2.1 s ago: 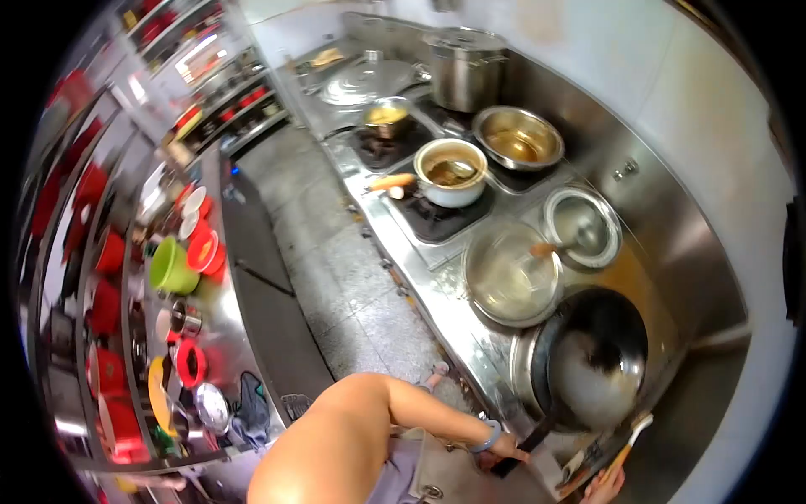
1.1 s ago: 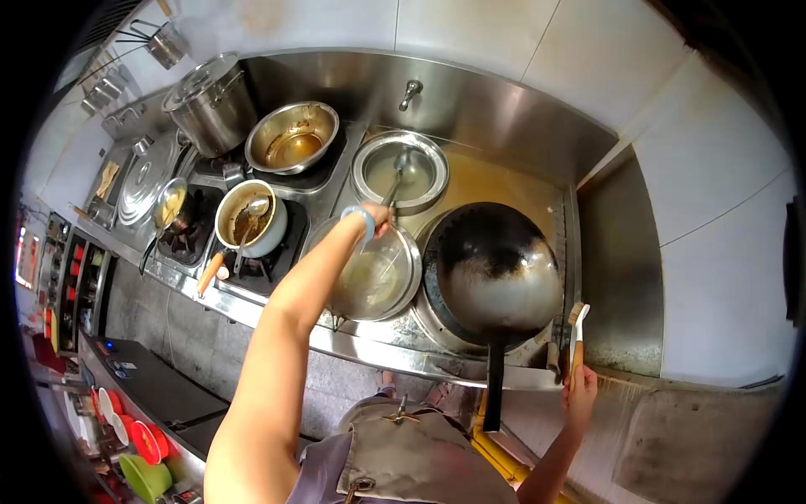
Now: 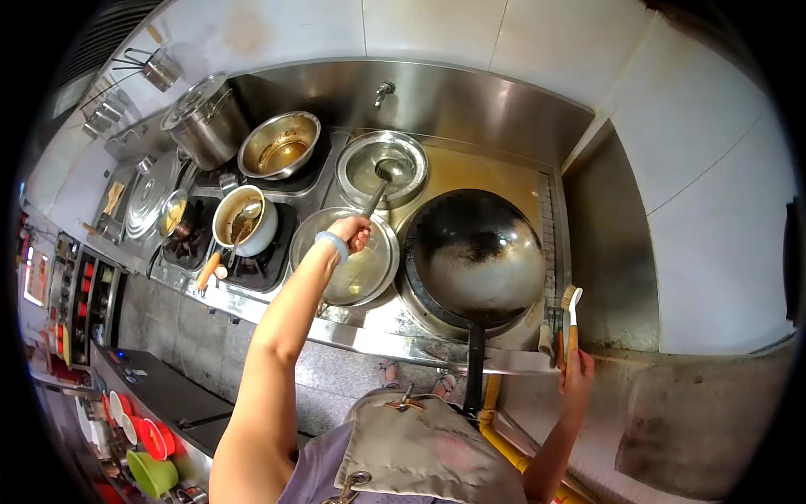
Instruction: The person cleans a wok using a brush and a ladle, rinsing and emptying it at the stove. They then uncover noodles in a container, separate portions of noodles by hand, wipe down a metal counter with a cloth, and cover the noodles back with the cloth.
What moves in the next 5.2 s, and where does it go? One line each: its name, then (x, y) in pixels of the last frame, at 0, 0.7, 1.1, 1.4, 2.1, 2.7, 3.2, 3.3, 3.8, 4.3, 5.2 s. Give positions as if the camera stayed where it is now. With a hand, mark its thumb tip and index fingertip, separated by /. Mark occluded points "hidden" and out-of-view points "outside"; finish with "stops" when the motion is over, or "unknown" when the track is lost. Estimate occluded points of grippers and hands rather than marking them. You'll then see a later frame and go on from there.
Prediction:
long steel ladle with wooden handle: (375, 199) (369, 216) (403, 253) (412, 274) (359, 206) (353, 202) (343, 210) (340, 216) (374, 268) (404, 303) (365, 188)
white brush with wooden handle: (572, 325) (570, 319) (565, 315) (568, 319) (562, 311) (559, 311) (558, 314) (557, 315) (549, 315) (537, 304) (520, 302)
left hand: (371, 219)/(369, 225) (338, 251)/(343, 261) (348, 302)/(354, 308) (375, 337)/(372, 333) (343, 264)/(335, 255) (339, 222)/(333, 229) (319, 232)/(324, 242) (314, 240)/(318, 250) (333, 314)/(339, 321) (361, 375)/(359, 354) (347, 191)/(353, 201)
right hand: (577, 348)/(573, 348) (575, 341)/(571, 341) (570, 338)/(567, 337) (573, 341)/(569, 342) (570, 333)/(566, 333) (565, 331)/(562, 333) (566, 335)/(562, 336) (565, 336)/(562, 336) (556, 327)/(553, 326) (547, 319)/(544, 316) (527, 331)/(533, 323)

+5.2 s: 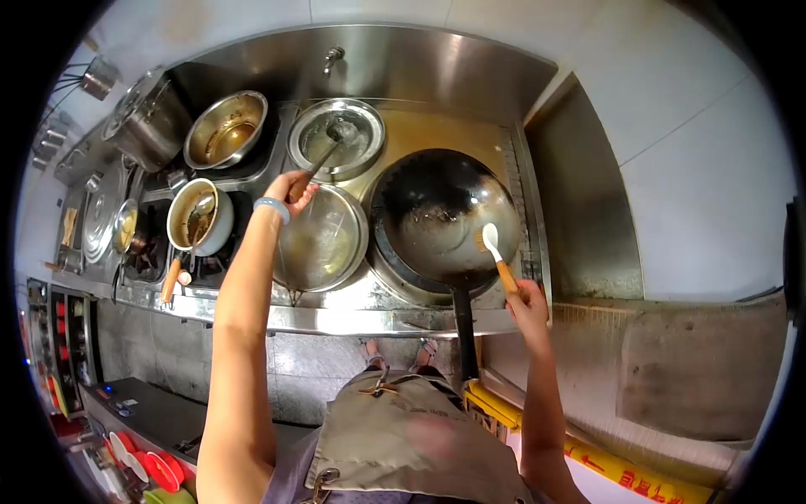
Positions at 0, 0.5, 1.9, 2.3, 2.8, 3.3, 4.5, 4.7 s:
black wok: (447, 218) (447, 218) (442, 222) (455, 197) (472, 150) (474, 138) stops
white brush with wooden handle: (500, 261) (490, 244) (458, 243) (456, 215) (487, 144) (470, 144) (448, 136) (487, 170)
left hand: (302, 168)/(309, 177) (360, 256)/(361, 261) (463, 349)/(458, 353) (447, 324)/(441, 329) (469, 241)/(462, 245) (470, 204)/(464, 207) (468, 233)/(462, 233) (468, 240)/(464, 238)
right hand: (512, 290)/(516, 281) (503, 259)/(502, 248) (478, 250)/(481, 243) (480, 227)/(484, 221) (492, 157)/(496, 152) (483, 144)/(487, 140) (463, 137)/(465, 142) (507, 168)/(509, 174)

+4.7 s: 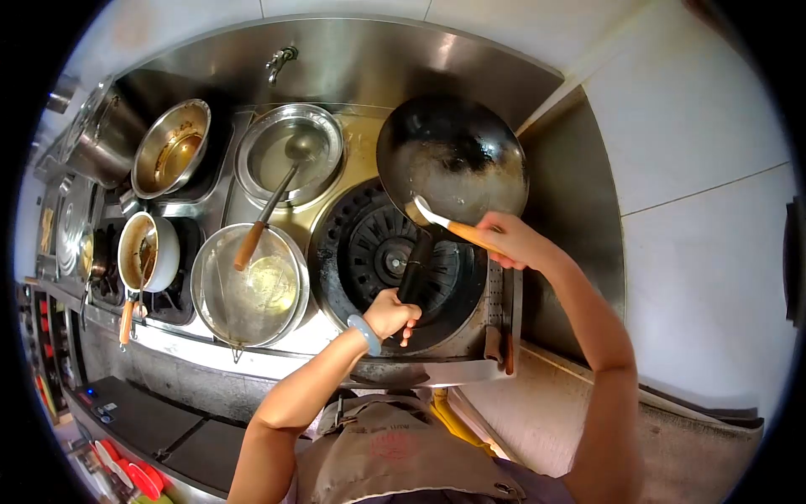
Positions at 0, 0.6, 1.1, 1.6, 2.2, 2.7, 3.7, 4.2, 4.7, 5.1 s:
black wok: (452, 165) (464, 170) (472, 169) (479, 165) (487, 163) (482, 160) (479, 150) (485, 158) (484, 166) (477, 163)
white brush with wooden handle: (453, 226) (452, 188) (517, 218) (481, 213) (515, 155) (470, 189) (496, 185) (504, 184) (470, 203) (476, 202)
left hand: (420, 311)/(415, 311) (425, 311)/(424, 307) (433, 306)/(430, 304) (445, 292)/(439, 296) (444, 280)/(434, 284) (424, 270)/(413, 273) (420, 228)/(406, 225) (435, 271)/(424, 274) (434, 290)/(424, 295) (420, 287)/(409, 288)
right hand: (479, 227)/(482, 231) (472, 195)/(472, 198) (531, 224)/(537, 227) (510, 217)/(508, 219) (530, 169)/(532, 163) (495, 195)/(496, 194) (515, 180)/(517, 176) (511, 185)/(520, 185) (493, 214)/(492, 208) (494, 206)/(497, 200)

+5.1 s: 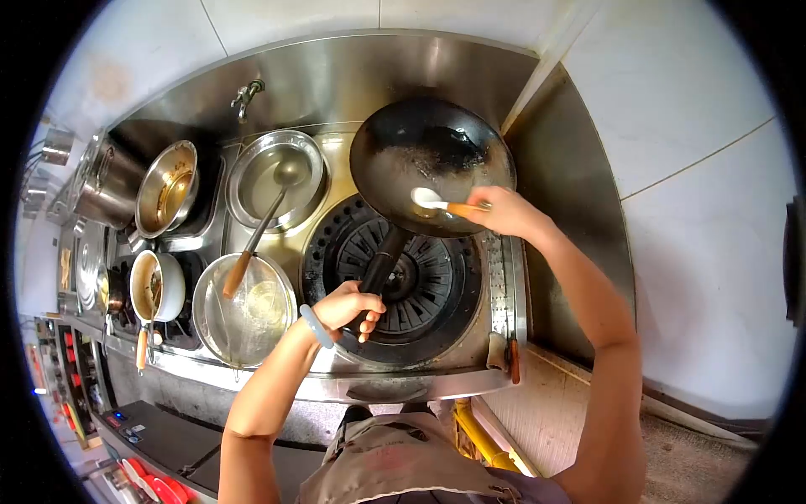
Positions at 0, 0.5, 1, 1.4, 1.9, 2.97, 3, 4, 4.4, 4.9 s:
black wok: (432, 166) (413, 162) (409, 159) (408, 160) (428, 163) (463, 160) (463, 160) (497, 178) (501, 184) (497, 185)
white brush with wooden handle: (448, 207) (397, 181) (391, 185) (455, 156) (470, 221) (539, 282) (538, 287) (534, 353) (533, 355) (528, 344)
left hand: (385, 304)/(373, 306) (371, 296)/(361, 295) (373, 296)/(363, 294) (375, 286)/(366, 285) (401, 303)/(390, 307) (395, 274)/(385, 276) (395, 274)/(385, 276) (406, 293)/(397, 290) (412, 300)/(400, 299) (412, 300)/(400, 298)
right hand: (468, 208)/(472, 201) (422, 186)/(437, 186) (418, 187)/(427, 188) (468, 161)/(469, 153) (496, 221)/(503, 221) (538, 307)/(538, 300) (536, 311)/(537, 304) (525, 367)/(528, 359) (525, 369)/(529, 361) (520, 357)/(524, 349)

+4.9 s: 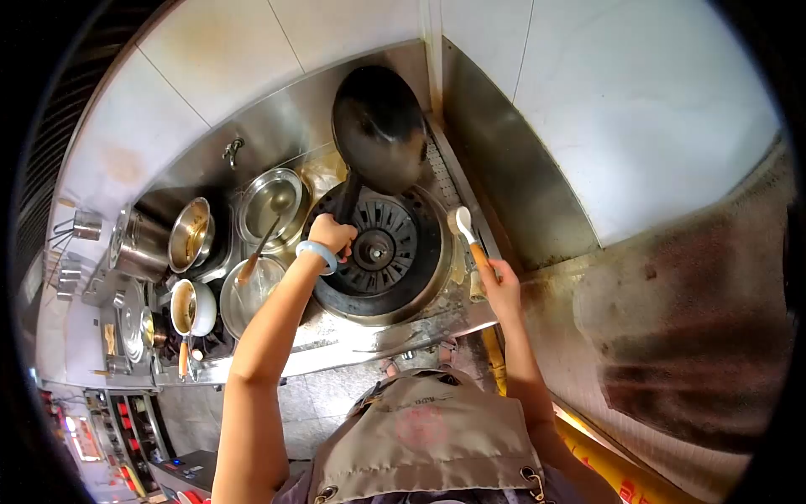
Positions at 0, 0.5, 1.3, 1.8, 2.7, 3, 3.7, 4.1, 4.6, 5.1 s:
black wok: (379, 130) (374, 129) (364, 134) (352, 160) (365, 303) (375, 296) (354, 318) stops
long steel ladle with wooden handle: (262, 243) (262, 243) (262, 243) (262, 243) (262, 243) (262, 243) (262, 243) (256, 243) (270, 227) (262, 216)
white brush with wooden handle: (475, 246) (407, 179) (464, 175) (451, 313) (465, 334) stops
left hand: (352, 227)/(344, 228) (347, 234)/(342, 233) (346, 234)/(341, 233) (331, 266)/(330, 272) (448, 423)/(444, 417) (478, 413)/(466, 402) (271, 411)/(285, 411) (254, 451)/(261, 448) (273, 457)/(279, 454) (259, 446)/(263, 444)
right hand: (485, 269)/(489, 264) (422, 186)/(421, 183) (471, 194)/(478, 185) (470, 333)/(464, 329) (453, 414)/(443, 412) (468, 418)/(462, 409) (259, 324)/(268, 307) (250, 254)/(252, 254) (275, 228)/(279, 229) (288, 253)/(280, 235)

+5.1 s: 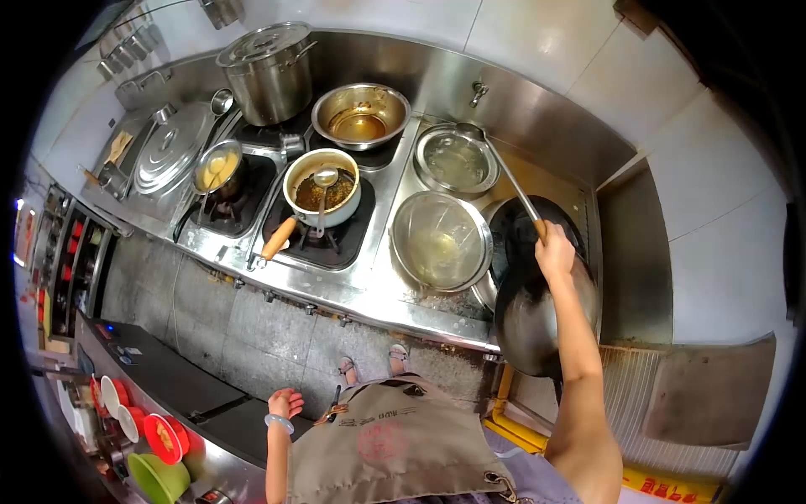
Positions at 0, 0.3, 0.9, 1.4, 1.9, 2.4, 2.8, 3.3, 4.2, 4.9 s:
long steel ladle with wooden handle: (511, 180) (519, 188) (522, 176) (576, 303) (555, 369) (586, 351) (594, 347) (591, 350) (622, 355) (568, 375)
left hand: (287, 386)/(291, 385) (278, 386)/(281, 386) (277, 393)/(280, 392) (266, 372)/(271, 372) (286, 373)/(291, 372) (296, 381)/(299, 381) (301, 382)/(304, 382) (312, 372)/(313, 373) (315, 378)/(315, 377) (318, 367)/(318, 366)
right hand: (540, 235)/(546, 217) (542, 251)/(547, 233) (538, 243)/(544, 228) (575, 380)/(568, 375) (577, 438)/(577, 428) (630, 394)/(623, 390) (637, 388)/(628, 384) (630, 390)/(621, 384) (630, 418)/(626, 407) (593, 430)/(597, 423)

